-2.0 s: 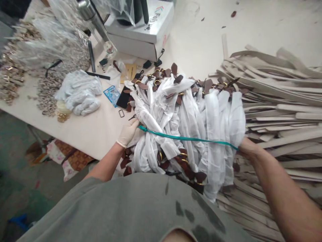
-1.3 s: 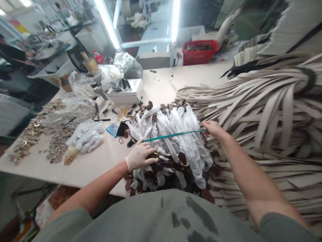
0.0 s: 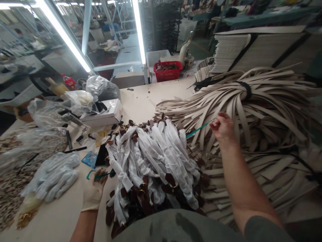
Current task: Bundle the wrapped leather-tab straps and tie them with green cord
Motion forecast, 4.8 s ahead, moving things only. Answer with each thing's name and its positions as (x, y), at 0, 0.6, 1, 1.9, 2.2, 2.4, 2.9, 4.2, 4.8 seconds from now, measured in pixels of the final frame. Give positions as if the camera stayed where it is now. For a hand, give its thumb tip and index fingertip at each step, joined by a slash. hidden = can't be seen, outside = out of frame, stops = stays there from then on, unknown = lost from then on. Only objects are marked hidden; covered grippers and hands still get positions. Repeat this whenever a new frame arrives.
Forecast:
green cord: (197, 130) (108, 181) (108, 180) (103, 174) (192, 138) (186, 136) (135, 161) (149, 151) (151, 145)
left hand: (97, 174)/(101, 171) (96, 179)/(101, 177) (98, 179)/(96, 177) (88, 177)/(80, 173) unknown
right hand: (214, 117)/(218, 114) (191, 144)/(190, 145) (180, 140)/(181, 145) (199, 150)/(198, 153) (200, 131)/(199, 137) (192, 128)/(191, 134) (146, 154)/(147, 157) (160, 138)/(155, 133) (163, 140)/(166, 144)

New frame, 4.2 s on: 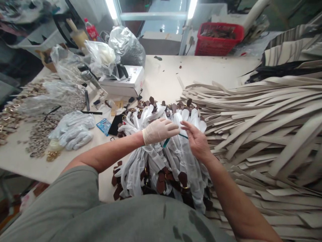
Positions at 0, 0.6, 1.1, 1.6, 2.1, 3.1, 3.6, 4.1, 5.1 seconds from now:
bundle of white-wrapped straps with brown leather tabs: (162, 149) (162, 149) (162, 149) (162, 149) (162, 149) (162, 149) (162, 149) (162, 149) (175, 149)
green cord: (168, 141) (171, 135) (168, 137) (167, 135) (173, 145) (192, 153) (218, 130) (200, 126) (183, 128)
left hand: (173, 132)/(177, 133) (168, 137)/(161, 137) (161, 131)/(165, 143) (161, 117)/(164, 148) (147, 126)/(144, 145) (251, 129)/(216, 138) (200, 147)/(196, 146) (190, 132)/(188, 138) (193, 139)/(187, 146)
right hand: (187, 132)/(181, 122) (187, 134)/(189, 139) (186, 127)/(186, 137) (195, 117)/(202, 136) (208, 125)/(213, 137) (193, 141)/(201, 151) (203, 137)/(200, 139) (210, 126)/(210, 138) (202, 132)/(200, 132)

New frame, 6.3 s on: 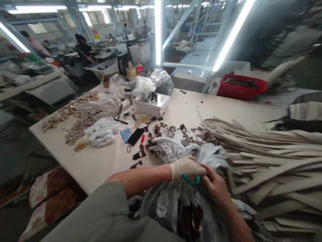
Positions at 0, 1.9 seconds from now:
bundle of white-wrapped straps with brown leather tabs: (184, 182) (186, 171)
green cord: (191, 181) (191, 174)
left hand: (197, 177)/(196, 176) (184, 176)/(186, 176)

